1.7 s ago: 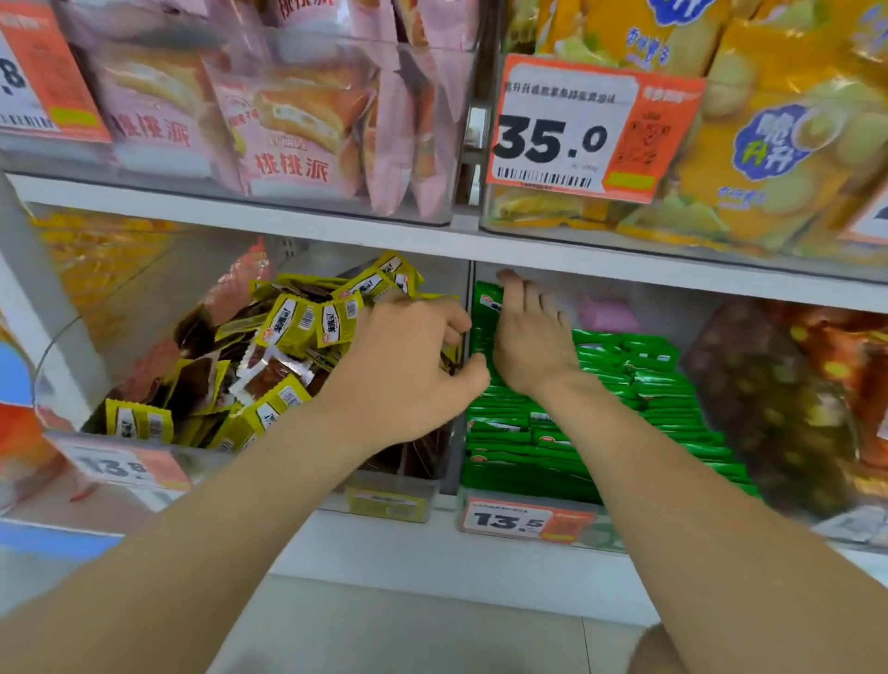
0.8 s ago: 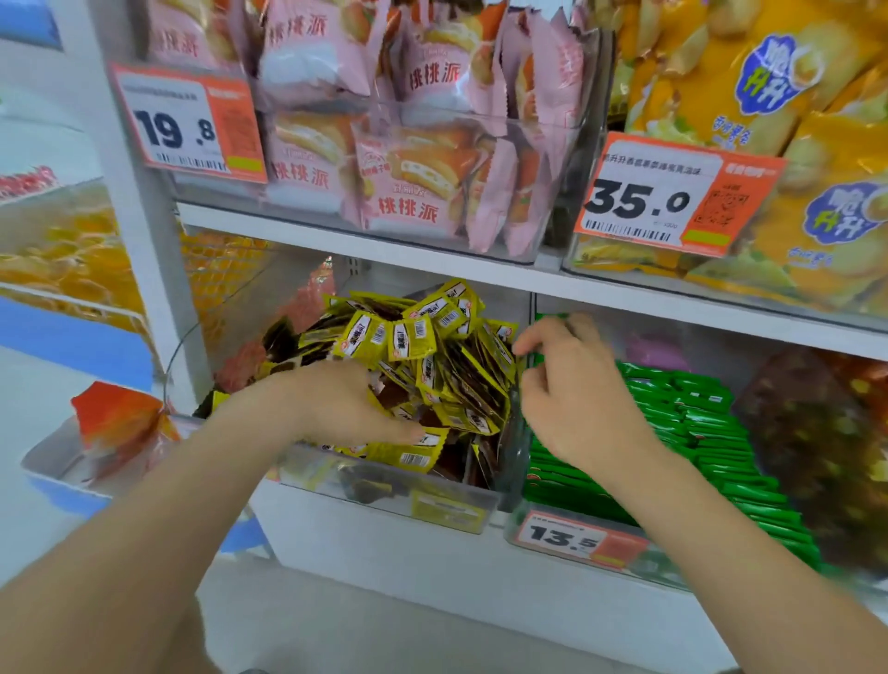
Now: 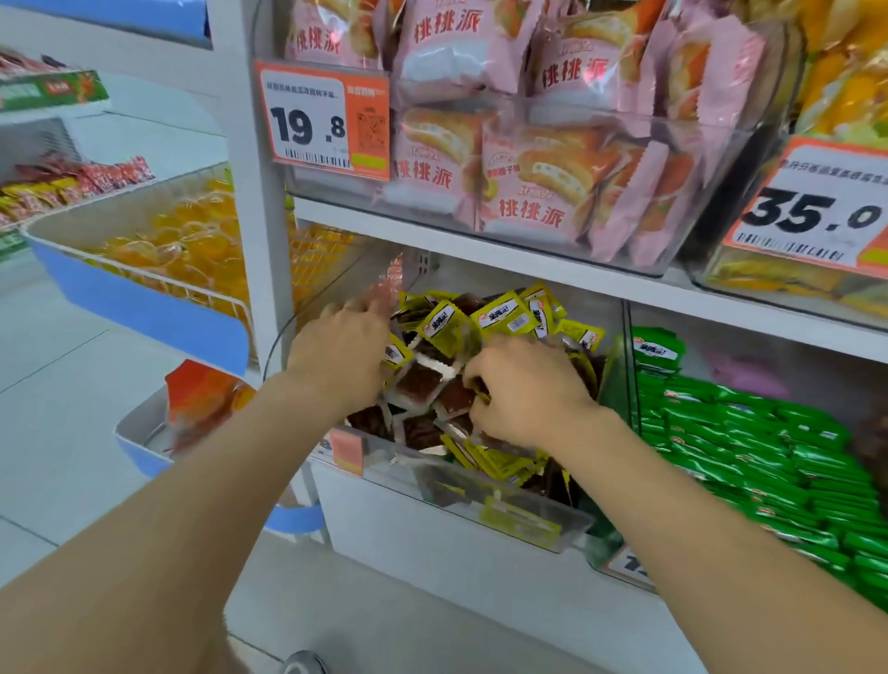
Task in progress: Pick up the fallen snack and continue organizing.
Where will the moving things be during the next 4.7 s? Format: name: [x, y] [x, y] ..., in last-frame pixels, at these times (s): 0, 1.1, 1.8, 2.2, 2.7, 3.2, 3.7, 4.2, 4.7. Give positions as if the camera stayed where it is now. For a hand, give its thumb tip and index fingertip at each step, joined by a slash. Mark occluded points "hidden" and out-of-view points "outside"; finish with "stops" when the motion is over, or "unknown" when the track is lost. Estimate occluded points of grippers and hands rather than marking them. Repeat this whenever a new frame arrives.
first bunch of green snack packets: hidden hidden hidden hidden hidden [493, 340] [479, 354] [491, 379] [507, 346]
left hand: [382, 372]/[378, 319] [394, 413]/[416, 381] [422, 437]/[423, 378] [419, 374]/[419, 370] [429, 377]/[422, 341] [438, 405]/[419, 339] [416, 389]/[431, 345] [420, 417]/[425, 384] [450, 371]/[447, 368]
right hand: [473, 414]/[466, 389] [479, 476]/[444, 405] [477, 456]/[438, 386] [453, 417]/[436, 356] [451, 375]/[460, 358] [480, 368]/[484, 295] [503, 364]/[498, 310] [524, 370]/[482, 349] [519, 341]/[516, 322]

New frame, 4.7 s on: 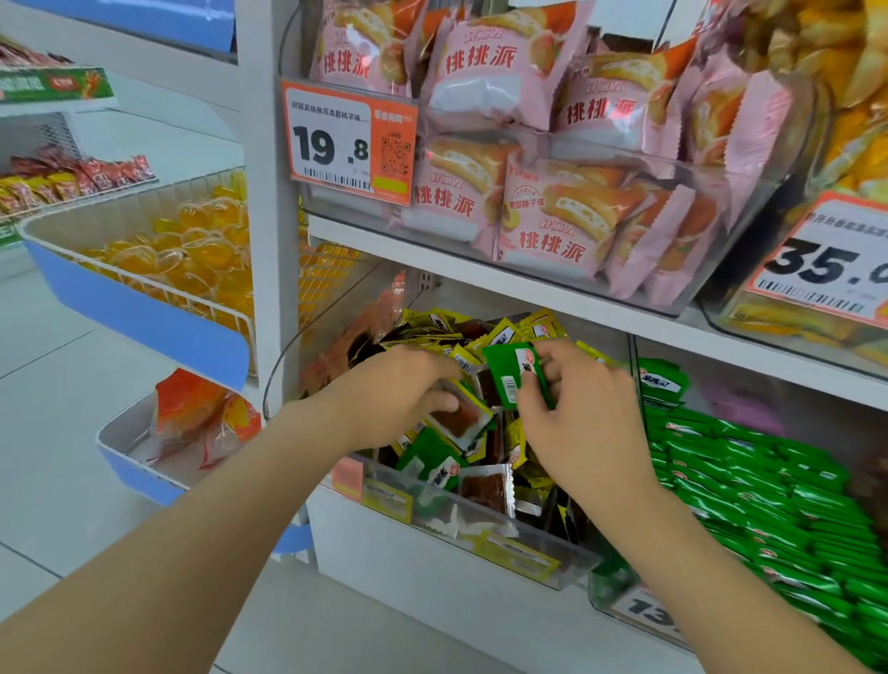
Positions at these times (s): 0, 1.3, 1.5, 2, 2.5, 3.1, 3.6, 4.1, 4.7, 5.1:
first bunch of green snack packets: [516, 375] [524, 367] [509, 386] [484, 408] [518, 380] [485, 372] [483, 369] [518, 378] [488, 352] [469, 361]
left hand: [455, 396]/[452, 393] [437, 395]/[468, 342] [396, 392]/[422, 361] [400, 362]/[408, 363] [504, 357]/[512, 367] [444, 366]/[456, 336] [458, 373]/[492, 360] [431, 468]/[406, 421] [445, 331]/[473, 333] [445, 326]/[476, 333]
right hand: [528, 370]/[525, 350] [529, 364]/[536, 333] [538, 407]/[528, 356] [525, 430]/[498, 382] [500, 389]/[501, 381] [497, 396]/[501, 369] [487, 395]/[476, 368] [514, 388]/[499, 373] [484, 367]/[481, 334] [458, 406]/[481, 320]

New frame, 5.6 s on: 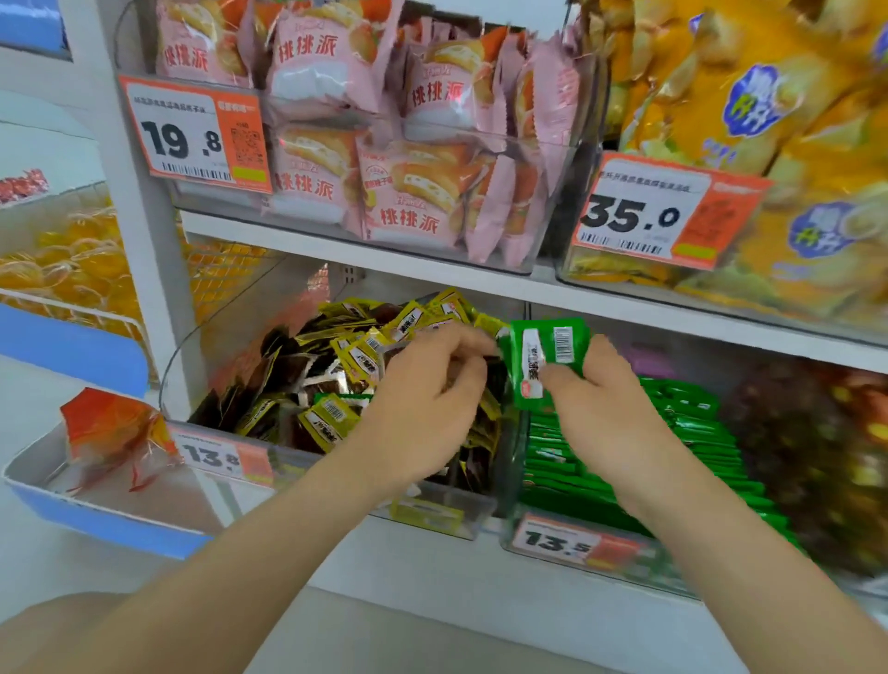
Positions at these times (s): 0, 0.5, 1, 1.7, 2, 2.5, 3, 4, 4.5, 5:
first bunch of green snack packets: [545, 359] [547, 341] [547, 346] [553, 338] stops
second bunch of green snack packets: hidden hidden hidden hidden hidden [368, 409] [338, 406] [314, 375] [335, 373] [431, 336]
left hand: [478, 355]/[500, 354] [551, 404]/[524, 382] [546, 396]/[522, 394] [403, 379]/[428, 373] [353, 434]/[348, 385] [349, 405]/[329, 404] [328, 413]/[351, 406] [309, 387]/[330, 361] [314, 376]/[336, 369] [401, 346]/[421, 335]
right hand: [546, 363]/[550, 366] [572, 407]/[551, 332] [568, 379]/[555, 326] [565, 372]/[563, 332] [471, 377]/[448, 375] [409, 414]/[411, 403] [441, 363]/[431, 316] [420, 423]/[385, 418] [396, 399]/[395, 398] [437, 343]/[438, 321]

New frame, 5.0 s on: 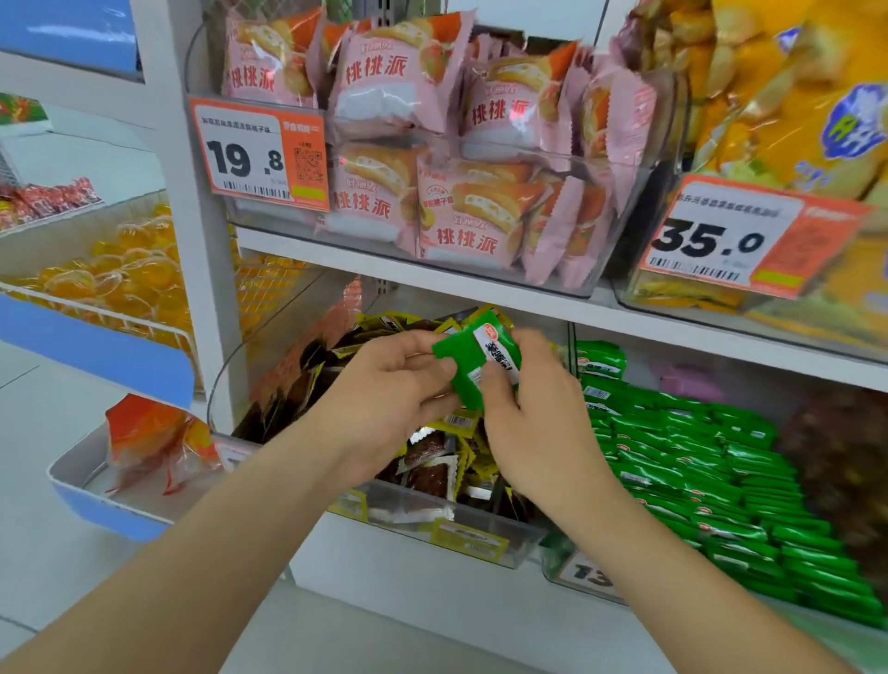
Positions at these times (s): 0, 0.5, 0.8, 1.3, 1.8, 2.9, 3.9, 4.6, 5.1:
second bunch of green snack packets: [479, 357] [603, 400] [587, 392] [586, 394] [580, 392] hidden hidden hidden hidden
handful of yellow snack packets: hidden hidden hidden hidden hidden [362, 426] [380, 368] [371, 417] [378, 407]
left hand: [449, 367]/[469, 355] [569, 394]/[559, 378] [565, 410]/[560, 391] [551, 425]/[560, 422] [423, 396]/[445, 392] [327, 425]/[364, 403] [358, 367]/[359, 331] [357, 453]/[356, 394] [319, 389]/[362, 344]
right hand: [487, 365]/[486, 341] [620, 417]/[616, 386] [614, 412]/[593, 378] [611, 433]/[629, 361] [610, 419]/[599, 382] [409, 485]/[336, 463] [372, 377]/[394, 325] [401, 450]/[364, 431] [435, 427]/[419, 396]

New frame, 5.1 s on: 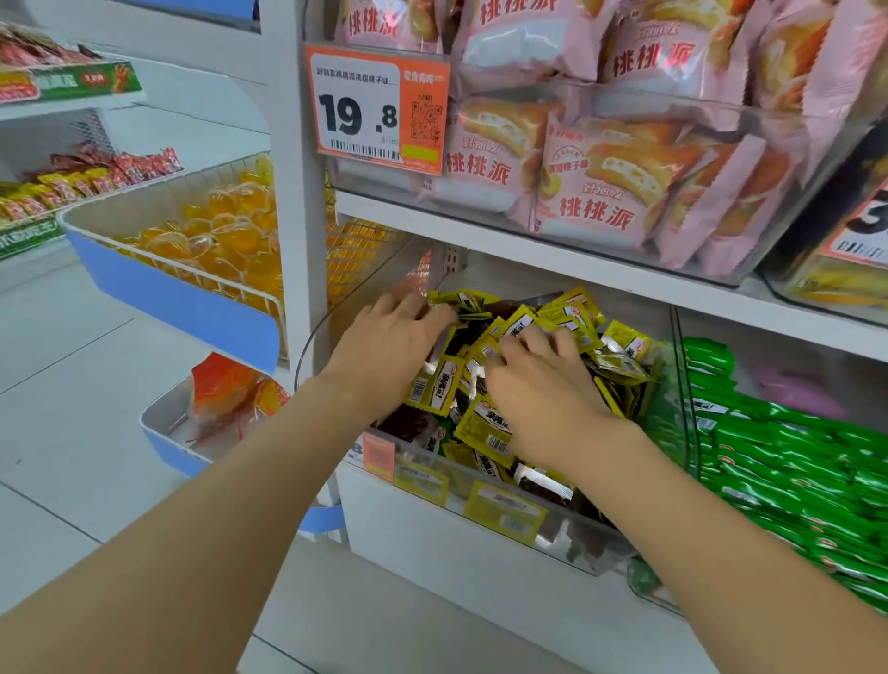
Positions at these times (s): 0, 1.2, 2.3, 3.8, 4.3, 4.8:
third bunch of green snack packets: hidden hidden hidden [514, 344] [563, 368] [578, 420]
small bunch of green snack packets: hidden hidden hidden [455, 401] [465, 352] [470, 372]
left hand: [398, 365]/[443, 322] [402, 414]/[411, 355] [365, 381]/[401, 324] [441, 428]/[412, 411] [457, 339]/[449, 334] [441, 366]/[463, 337]
right hand: [517, 416]/[501, 382] [435, 470]/[419, 365] [446, 387]/[408, 340] [496, 378]/[509, 308] [525, 410]/[557, 317] [550, 435]/[536, 389]

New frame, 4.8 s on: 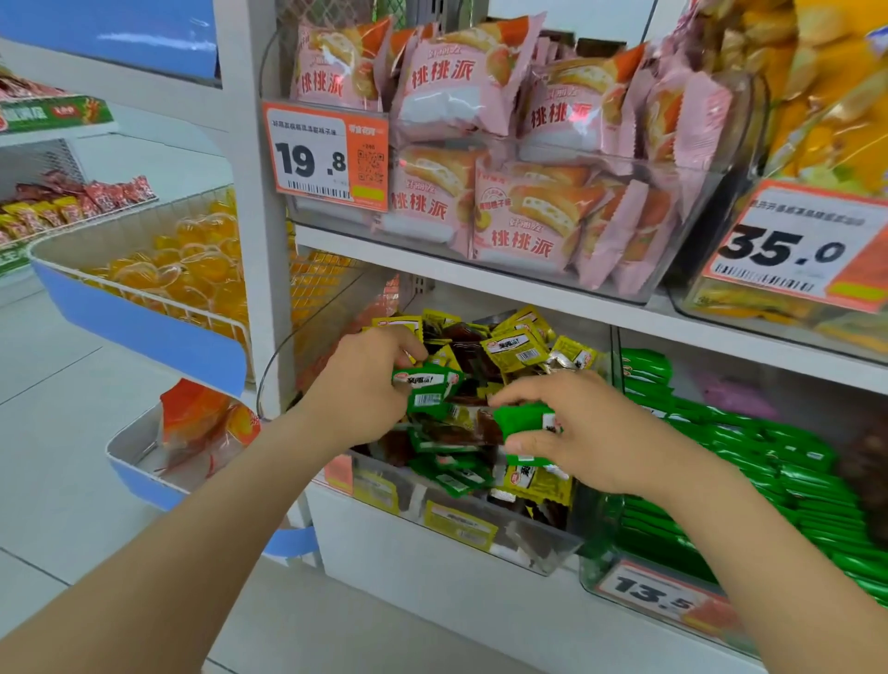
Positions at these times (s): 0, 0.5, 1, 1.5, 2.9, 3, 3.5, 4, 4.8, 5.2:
third bunch of green snack packets: [524, 428] [533, 390] [506, 395] [501, 391] [438, 352] [459, 343] [447, 371] [429, 353] [364, 357] [395, 355]
small bunch of green snack packets: [427, 388] [442, 379] [419, 347] [415, 336] [359, 329] [360, 326] [417, 383] [420, 342] [359, 352] [388, 349]
single green snack packet: hidden hidden hidden hidden hidden hidden hidden [433, 433] [446, 393] [422, 361]
left hand: [400, 383]/[420, 356] [428, 378]/[419, 351] [429, 361]/[411, 338] [417, 326]/[404, 325] [341, 331]/[341, 309] [343, 324]/[341, 300] [421, 362]/[440, 351] [429, 343]/[432, 319] [357, 364]/[346, 347] [399, 336]/[392, 336]
right hand: [499, 443]/[487, 401] [517, 369]/[528, 343] [495, 388]/[495, 375] [492, 380]/[502, 360] [448, 372]/[453, 341] [461, 351]/[469, 344] [451, 377]/[431, 340] [439, 373]/[451, 406] [453, 382]/[443, 374] [418, 366]/[413, 353]

